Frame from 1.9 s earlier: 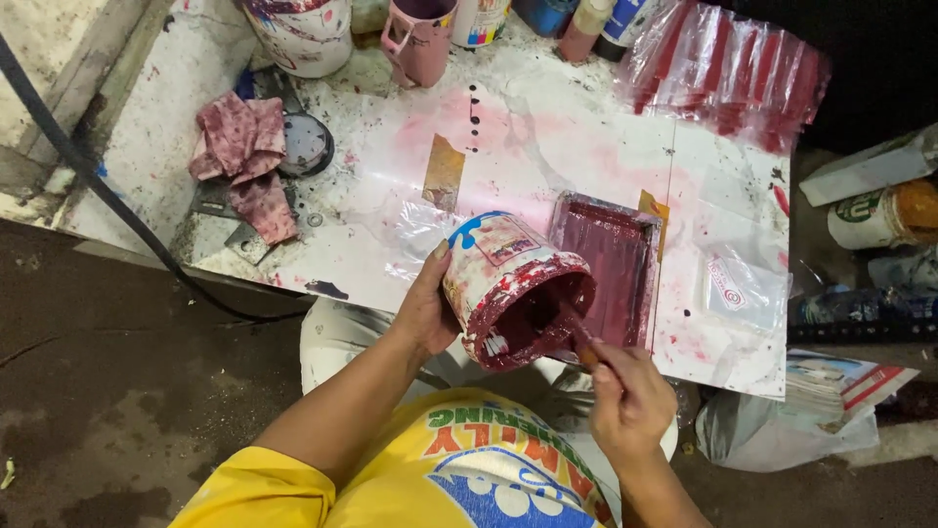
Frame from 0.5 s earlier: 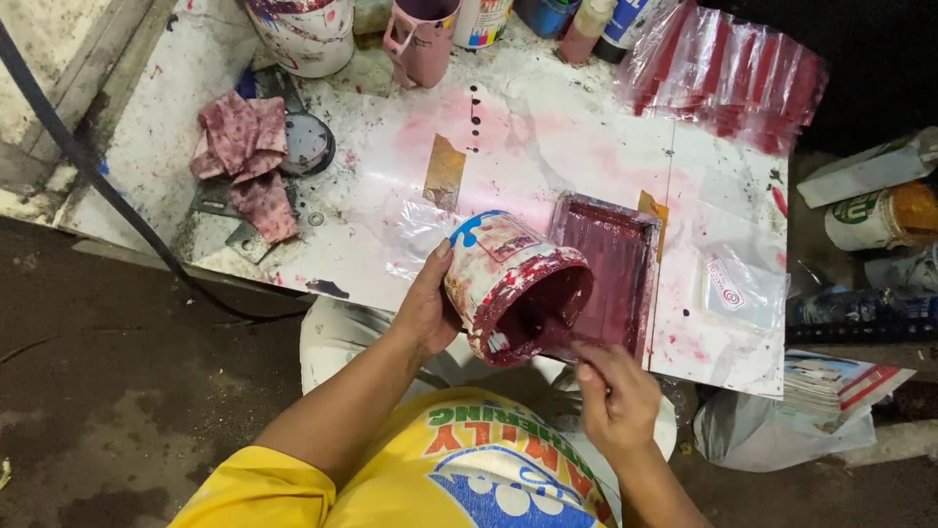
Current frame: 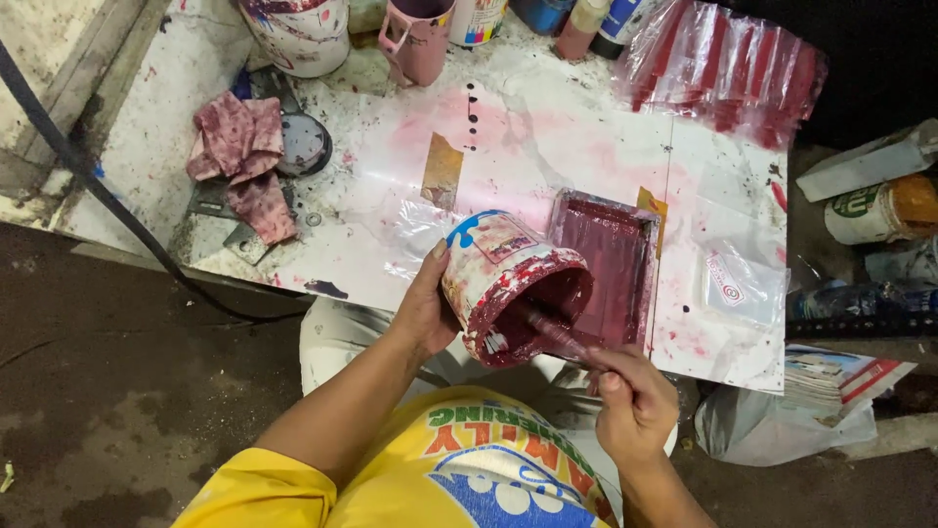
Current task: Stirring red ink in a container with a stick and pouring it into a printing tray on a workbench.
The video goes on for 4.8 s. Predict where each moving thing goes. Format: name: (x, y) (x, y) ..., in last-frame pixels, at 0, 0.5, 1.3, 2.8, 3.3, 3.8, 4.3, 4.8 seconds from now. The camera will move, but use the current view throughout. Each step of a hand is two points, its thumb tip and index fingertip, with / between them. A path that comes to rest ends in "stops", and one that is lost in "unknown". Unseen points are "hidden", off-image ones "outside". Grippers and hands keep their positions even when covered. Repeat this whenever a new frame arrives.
right hand: (607, 376)/(593, 355) (583, 376)/(572, 361) (611, 365)/(595, 343) (588, 365)/(583, 348) (606, 370)/(592, 351) (585, 371)/(573, 353) (591, 373)/(588, 348) (576, 381)/(566, 364)

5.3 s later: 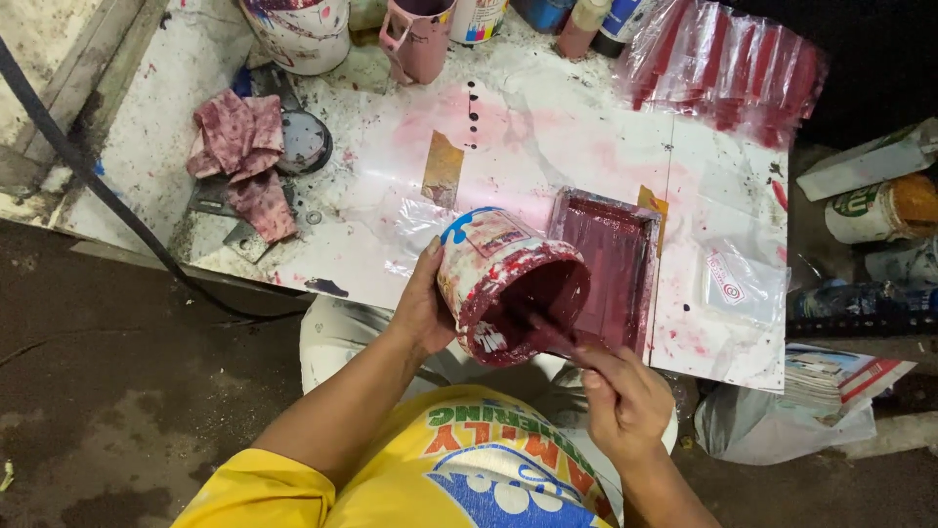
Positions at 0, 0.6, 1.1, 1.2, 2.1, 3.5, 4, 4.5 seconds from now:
right hand: (589, 374)/(581, 355) (568, 378)/(562, 366) (572, 371)/(561, 352) (593, 371)/(581, 352) (581, 368)/(571, 354) (572, 368)/(558, 349) (585, 364)/(578, 349) (614, 364)/(598, 348)

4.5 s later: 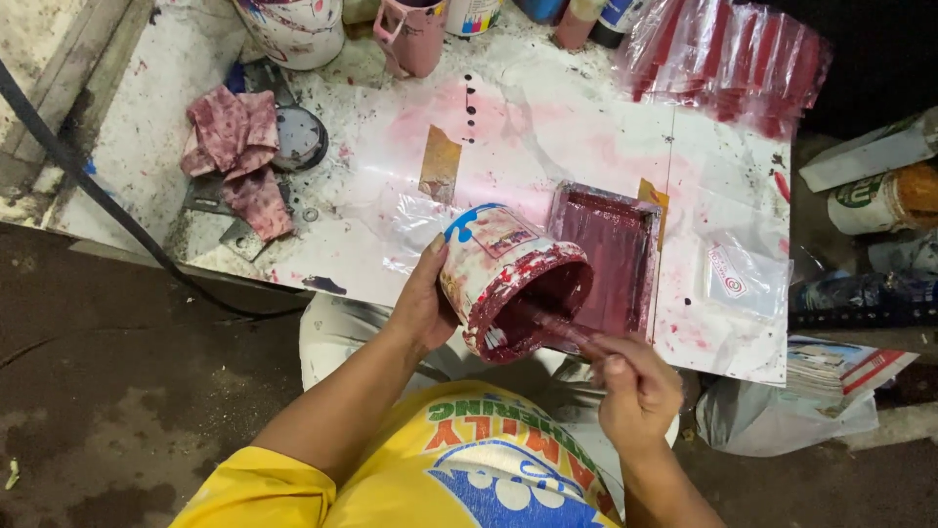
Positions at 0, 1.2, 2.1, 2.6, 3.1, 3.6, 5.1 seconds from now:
right hand: (614, 360)/(597, 343) (596, 364)/(580, 348) (587, 365)/(572, 349) (625, 378)/(607, 359) (612, 366)/(609, 336) (607, 361)/(593, 341) (612, 364)/(603, 344)

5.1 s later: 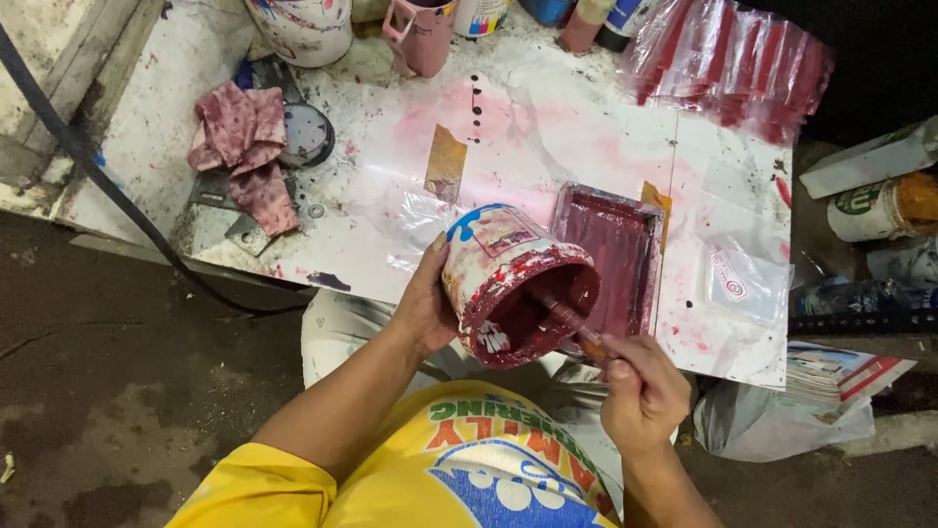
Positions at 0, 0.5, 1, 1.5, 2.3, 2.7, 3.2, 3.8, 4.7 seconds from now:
white tub of dark red ink: (519, 285) (519, 282) (518, 282) (522, 281) (519, 282) (518, 280) (508, 276) (549, 255) (546, 253)
ink-coated stirring stick: (579, 326) (572, 329) (593, 328) (572, 340) (586, 326) (581, 334) (573, 332) (633, 308) (646, 297)
left hand: (444, 240)/(488, 246) (442, 239)/(486, 240) (444, 238)/(482, 238) (446, 241)/(484, 237) (442, 241)/(486, 238) (442, 239)/(481, 233) (435, 235)/(474, 236) (477, 210)/(512, 209) (473, 211)/(506, 209)
right hand: (614, 364)/(605, 344) (600, 356)/(590, 339) (611, 368)/(616, 347) (578, 373)/(572, 356) (619, 365)/(612, 341) (595, 360)/(587, 342) (623, 364)/(606, 348) (710, 373)/(695, 351) (738, 358)/(721, 337)

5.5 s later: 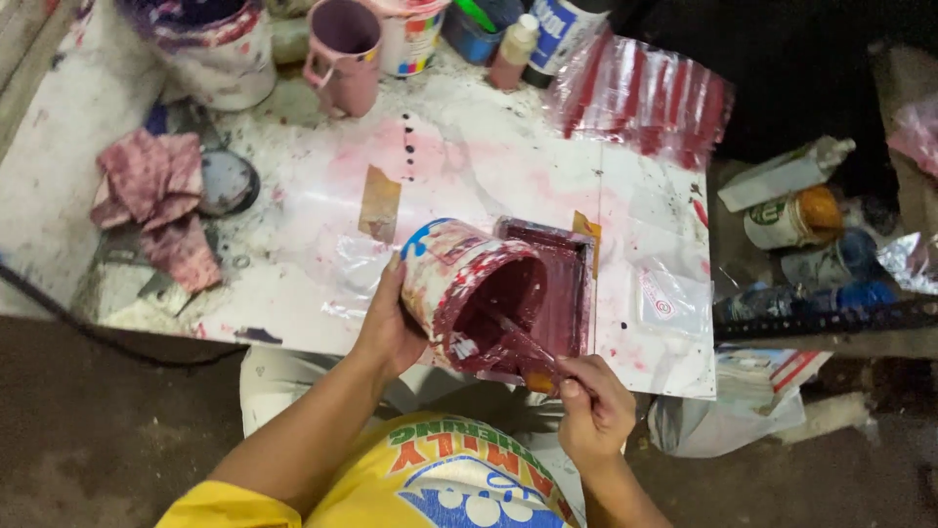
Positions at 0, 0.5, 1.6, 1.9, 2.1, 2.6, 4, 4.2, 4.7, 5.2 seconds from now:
white tub of dark red ink: (472, 293) (474, 281) (494, 277) (488, 274) (487, 272) (489, 271) (458, 268) (457, 269) (460, 272) (464, 276)
ink-coated stirring stick: (531, 346) (553, 331) (566, 321) (578, 313) (577, 307) (584, 303) (624, 283) (618, 287) (602, 291) (587, 291)
left hand: (397, 253)/(438, 255) (406, 248)/(431, 244) (422, 242)/(450, 240) (417, 244)/(436, 237) (416, 242)/(435, 237) (420, 243)/(438, 237) (390, 244)/(423, 236) (383, 239)/(417, 231) stops
right hand: (570, 382)/(562, 363) (606, 374)/(594, 354) (622, 349)/(613, 336) (650, 345)/(636, 340) (656, 340)/(635, 332) (666, 337)/(645, 331) (702, 330)/(685, 328) (690, 327)/(678, 320) (667, 329)/(657, 319) (629, 316)/(623, 309)

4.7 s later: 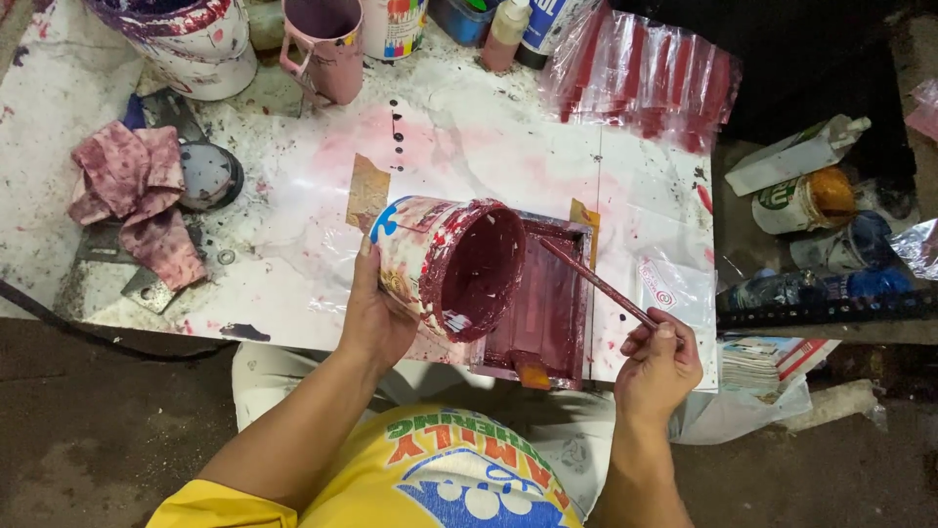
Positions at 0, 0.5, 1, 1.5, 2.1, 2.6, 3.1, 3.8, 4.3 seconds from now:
white tub of dark red ink: (450, 268) (454, 272) (457, 273) (457, 273) (458, 276) (457, 275) (457, 274) (460, 273) (478, 278)
ink-coated stirring stick: (599, 285) (584, 285) (583, 284) (582, 282) (583, 285) (584, 287) (585, 290) (627, 293) (533, 347)
left hand: (370, 240)/(405, 227) (367, 239)/(411, 231) (370, 242)/(413, 234) (369, 245)/(414, 237) (370, 248)/(415, 237) (373, 246)/(415, 240) (376, 245)/(416, 240) (382, 245)/(422, 243) (399, 253)/(433, 245)
right hand: (666, 324)/(656, 314) (627, 312)/(621, 304) (622, 305)/(612, 302) (619, 303)/(610, 299) (616, 302)/(608, 298) (616, 307)/(608, 301) (623, 313)/(616, 307) (695, 347)/(686, 338) (561, 386)/(564, 338)

